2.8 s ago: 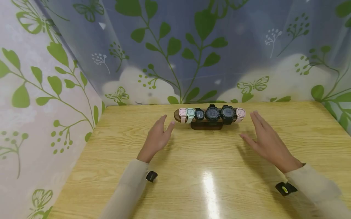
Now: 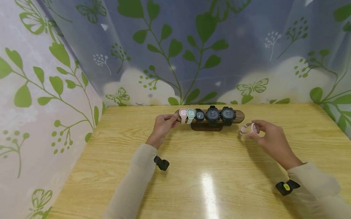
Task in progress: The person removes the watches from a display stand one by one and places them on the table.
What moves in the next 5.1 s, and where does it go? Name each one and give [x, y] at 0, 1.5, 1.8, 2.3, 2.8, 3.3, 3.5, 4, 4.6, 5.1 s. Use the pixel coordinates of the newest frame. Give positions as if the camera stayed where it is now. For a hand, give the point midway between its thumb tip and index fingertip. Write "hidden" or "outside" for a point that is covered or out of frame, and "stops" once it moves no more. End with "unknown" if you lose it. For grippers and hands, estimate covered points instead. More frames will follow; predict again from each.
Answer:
pale pink watch: [251, 129] [203, 148] [196, 147] [192, 148] stops
right hand: [245, 128] [202, 145] [197, 146] [193, 148] [198, 145] [224, 138] [231, 135] [239, 124] [230, 115] [223, 115]

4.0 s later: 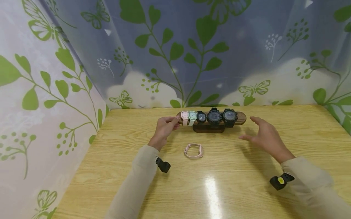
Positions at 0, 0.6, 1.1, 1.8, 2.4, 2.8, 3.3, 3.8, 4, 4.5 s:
chunky black sports watch: [230, 117] [230, 117] [229, 117] [228, 117] [234, 117] [241, 118] [252, 121] [253, 130] [250, 133] [236, 142]
right hand: [241, 126] [232, 116] [224, 117] [223, 117] [229, 117] [235, 118] [245, 121] [247, 128] [244, 131] [231, 138]

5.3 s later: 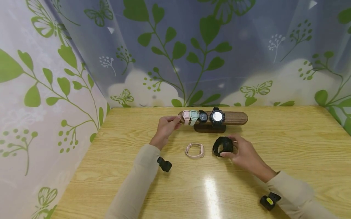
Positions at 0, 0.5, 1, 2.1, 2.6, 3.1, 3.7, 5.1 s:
chunky black sports watch: [223, 147] [217, 149] stops
large round black sports watch: [217, 116] [217, 116] [217, 116] [217, 116] [217, 116] [217, 116] [216, 116] [227, 117]
right hand: [222, 143] [216, 145] [216, 147] [232, 137] [242, 125] [230, 117] [215, 117] [224, 117]

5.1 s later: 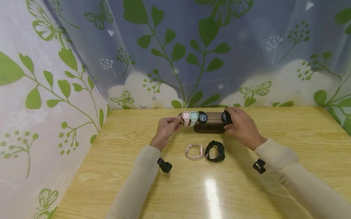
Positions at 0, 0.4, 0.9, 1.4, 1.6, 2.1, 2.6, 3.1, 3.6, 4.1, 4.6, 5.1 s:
large round black sports watch: [226, 117] [236, 118] [247, 118] [254, 123] [254, 128] [247, 139] [242, 144] [239, 147] [237, 149] stops
right hand: [223, 118] [232, 118] [241, 118] [248, 123] [247, 127] [242, 136] [239, 140] [238, 144] [236, 146] [236, 146] [239, 138] [242, 123]

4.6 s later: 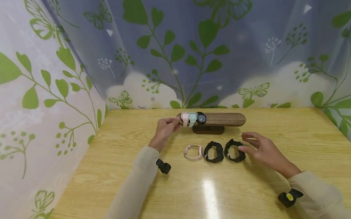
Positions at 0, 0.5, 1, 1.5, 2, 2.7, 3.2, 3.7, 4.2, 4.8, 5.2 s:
pink square-faced watch: [185, 117] [185, 117] [185, 117] [185, 117] [185, 117] [185, 117] [181, 117] [172, 119] [175, 128] [204, 147] [226, 162]
left hand: [179, 119] [179, 118] [179, 118] [179, 118] [182, 115] [187, 116] [184, 116] [175, 118] [178, 127] [205, 146] [226, 161]
right hand: [237, 138] [240, 124] [239, 116] stops

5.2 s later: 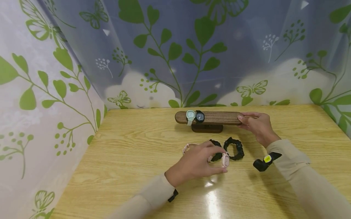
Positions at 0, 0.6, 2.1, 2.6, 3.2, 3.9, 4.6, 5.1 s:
pink square-faced watch: [225, 160] [239, 171] [244, 174] [236, 174] stops
left hand: [224, 159] [238, 170] [241, 174] [221, 144] [190, 119] stops

